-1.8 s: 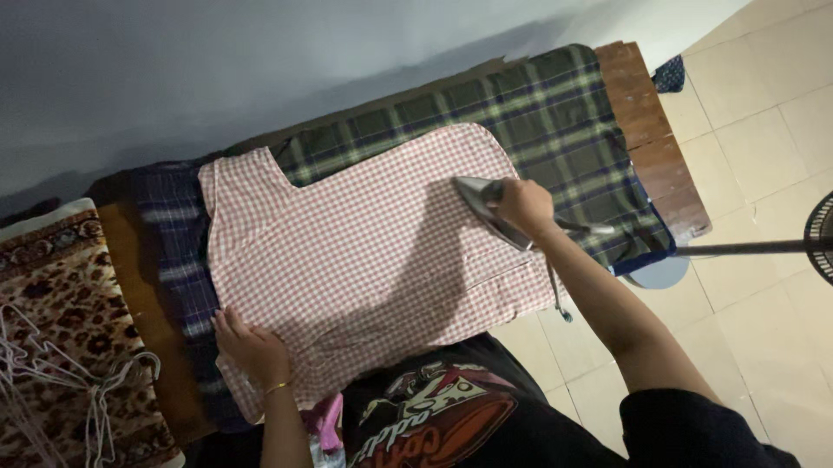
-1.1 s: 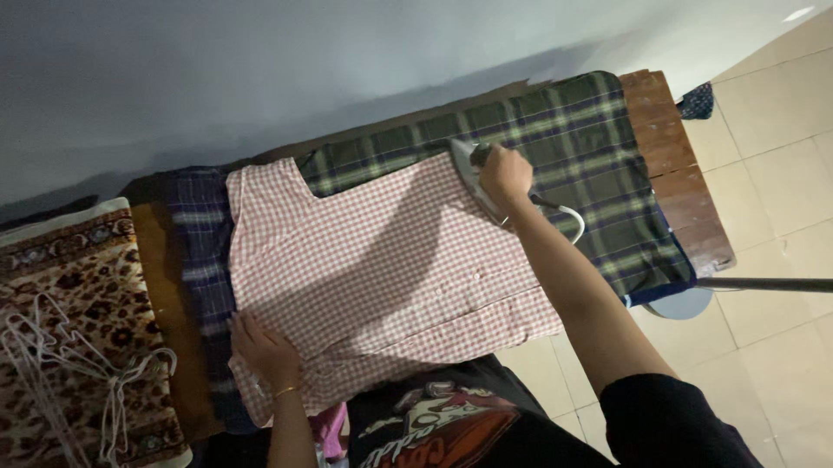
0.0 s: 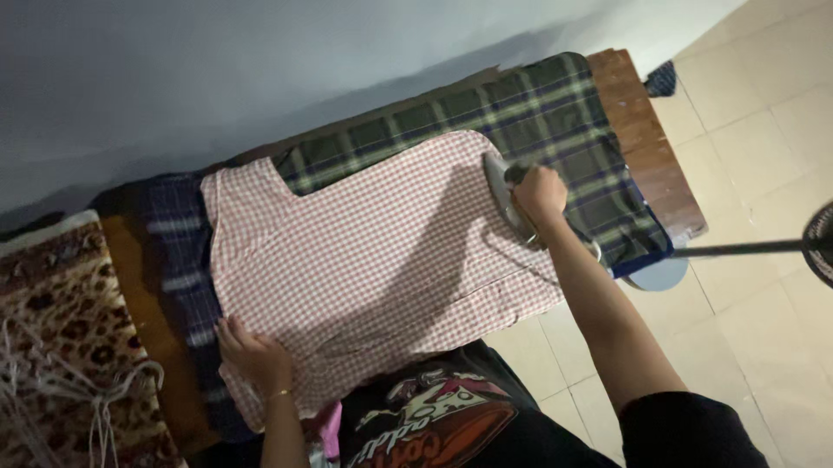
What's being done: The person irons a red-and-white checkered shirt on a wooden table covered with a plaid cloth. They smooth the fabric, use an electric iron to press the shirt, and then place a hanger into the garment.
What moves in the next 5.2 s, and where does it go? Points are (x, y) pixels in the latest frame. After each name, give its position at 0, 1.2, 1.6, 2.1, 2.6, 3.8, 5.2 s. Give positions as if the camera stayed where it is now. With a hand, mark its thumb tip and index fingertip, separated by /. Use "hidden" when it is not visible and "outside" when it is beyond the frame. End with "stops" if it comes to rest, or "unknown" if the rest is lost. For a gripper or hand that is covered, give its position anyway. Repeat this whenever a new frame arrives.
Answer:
electric iron: (513, 196) (278, 300) (245, 314) (441, 204) (532, 195) hidden (522, 195)
white wire hanger: hidden hidden hidden hidden hidden outside (296, 383)
left hand: (254, 334)/(228, 317) (241, 364)/(227, 363) (246, 356)/(240, 359) (266, 373)/(248, 375) (351, 419)/(314, 421) (166, 465)/(141, 465) (291, 388)/(288, 379)
right hand: (518, 184)/(529, 180) (300, 267)/(303, 258) (287, 289)/(285, 280) (432, 184)/(438, 180) (514, 183)/(539, 163) (294, 464)/(281, 451) (383, 371)/(380, 347)

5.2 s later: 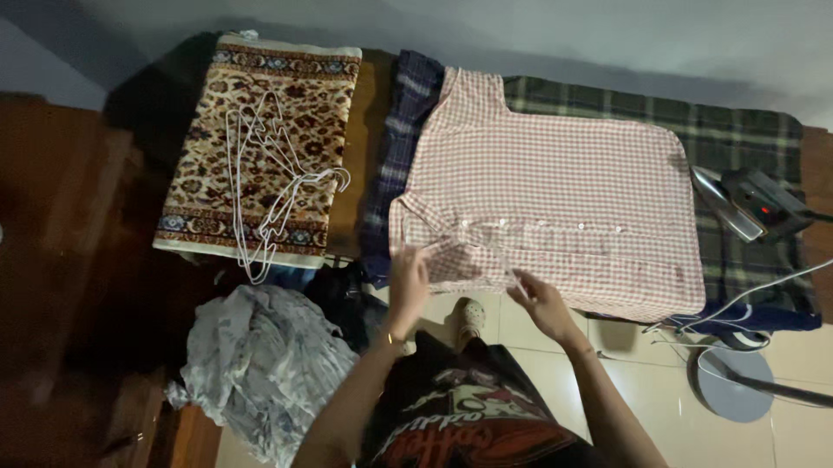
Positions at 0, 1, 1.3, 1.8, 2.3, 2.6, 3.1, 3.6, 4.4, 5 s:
red-and-white checkered shirt: (544, 208) (550, 207) (547, 209) (552, 210) (554, 215) (561, 210) (557, 213) stops
white wire hanger: (449, 254) (469, 264) (444, 253) (424, 230) (443, 225) (435, 223) (426, 213) (414, 210) stops
left hand: (427, 262)/(427, 255) (410, 207)/(413, 193) (405, 214)/(413, 195) (420, 258)/(420, 244) (453, 289)/(458, 276) (453, 298)/(458, 294) (462, 239)/(464, 232) (431, 205)/(429, 205) (478, 226)/(476, 210) (490, 221)/(489, 216)
right hand: (509, 290)/(509, 274) (489, 320)/(502, 300) (462, 292)/(481, 271) (432, 267)/(466, 221) (443, 260)/(471, 218) (425, 254)/(456, 225) (466, 248)/(455, 242) (502, 242)/(500, 235) (491, 209)/(478, 197) (485, 222)/(485, 212)

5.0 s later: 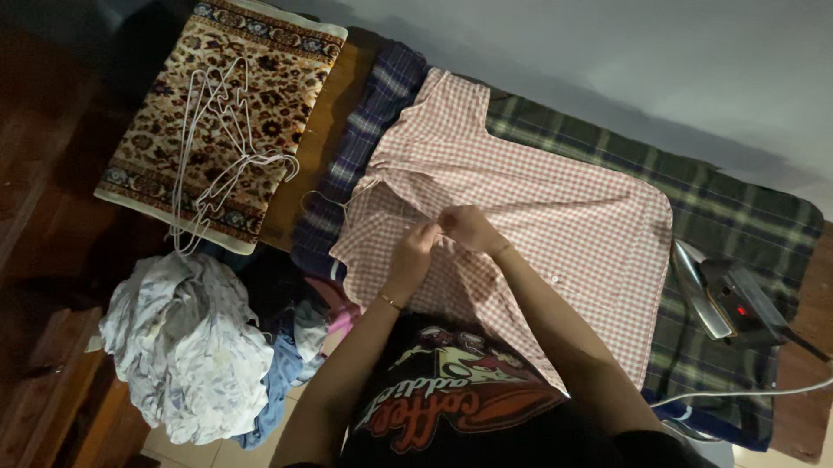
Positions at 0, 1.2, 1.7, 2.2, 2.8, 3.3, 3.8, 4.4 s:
left hand: (438, 238)/(438, 231) (445, 244)/(436, 239) (440, 237)/(439, 237) (439, 240)/(436, 237) (438, 244)/(435, 236) (415, 270)/(418, 261) (411, 279)/(415, 267) (439, 249)/(439, 247)
right hand: (440, 235)/(443, 225) (442, 249)/(445, 244) (448, 243)/(450, 239) (448, 241)/(446, 236) (445, 239)/(446, 237) (438, 256)/(444, 250) (436, 248)/(439, 242) (447, 241)/(446, 240)

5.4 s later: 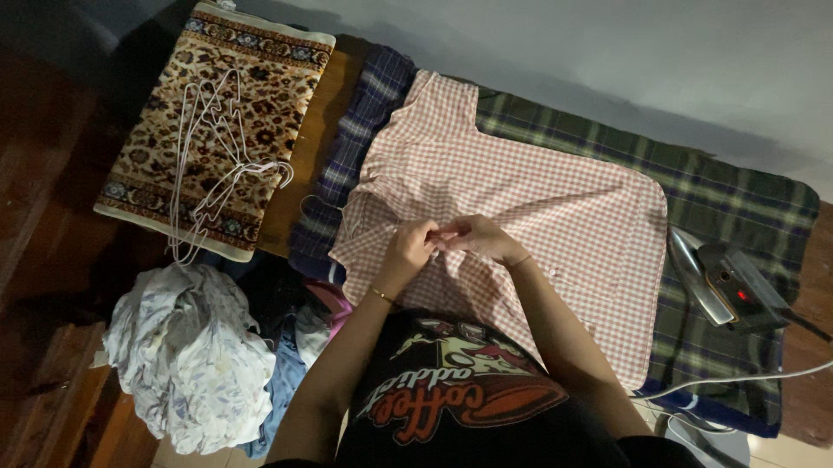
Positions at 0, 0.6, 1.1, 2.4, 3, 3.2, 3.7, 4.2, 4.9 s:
left hand: (440, 239)/(434, 232) (443, 242)/(437, 237) (438, 242)/(432, 237) (436, 227)/(436, 224) (439, 237)/(435, 231) (435, 238)/(434, 228) (439, 240)/(434, 236) (426, 240)/(434, 232) (458, 256)/(451, 254)
right hand: (444, 245)/(445, 241) (452, 242)/(446, 238) (441, 238)/(444, 246) (446, 228)/(443, 227) (449, 235)/(446, 233) (449, 235)/(445, 230) (444, 238)/(448, 243) (471, 263)/(470, 261) (467, 241)/(470, 237)

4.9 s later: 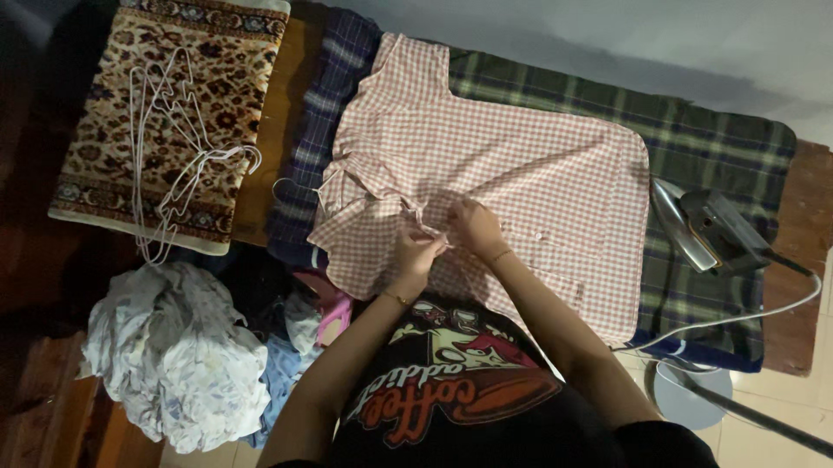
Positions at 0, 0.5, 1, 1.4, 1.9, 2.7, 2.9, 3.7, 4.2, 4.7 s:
red-and-white checkered shirt: (491, 199) (482, 194) (485, 196) (484, 203) (482, 201) (484, 197) (484, 200) (476, 191) (474, 200) (474, 206)
left hand: (444, 235)/(436, 234) (451, 231)/(448, 230) (448, 231)/(447, 227) (451, 233)/(448, 227) (449, 227)/(447, 224) (457, 228)/(449, 221) (455, 226)/(446, 218) (451, 228)/(442, 220) (449, 232)/(444, 228) (473, 254)/(469, 243)
right hand: (451, 219)/(455, 215) (457, 220)/(461, 218) (458, 225)/(461, 224) (459, 228)/(457, 223) (459, 231)/(454, 221) (462, 222)/(459, 215) (457, 223)/(460, 218) (453, 214)/(455, 214) (452, 219)/(454, 220) (492, 240)/(489, 233)

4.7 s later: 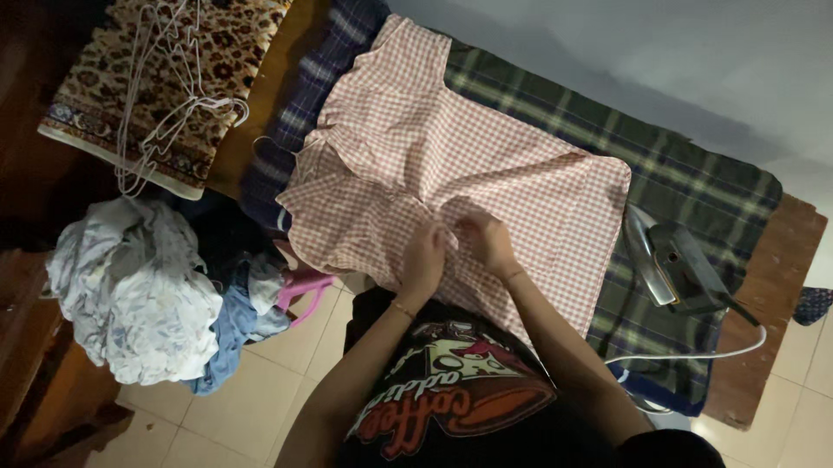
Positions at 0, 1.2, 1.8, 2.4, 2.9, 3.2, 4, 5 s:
red-and-white checkered shirt: (450, 189) (456, 201) (453, 208) (453, 214) (451, 215) (447, 214) (450, 211) (454, 208)
left hand: (440, 235)/(438, 224) (454, 252)/(456, 248) (452, 262)/(449, 258) (454, 262)/(453, 261) (455, 258)/(450, 258) (455, 257)/(452, 255) (453, 252)/(447, 251) (490, 281)/(484, 277)
right hand: (464, 227)/(463, 219) (462, 247)/(461, 243) (461, 256)/(465, 250) (458, 260)/(463, 252) (461, 257)/(460, 251) (454, 248)/(461, 246) (480, 246)/(477, 237) (493, 270)/(488, 260)

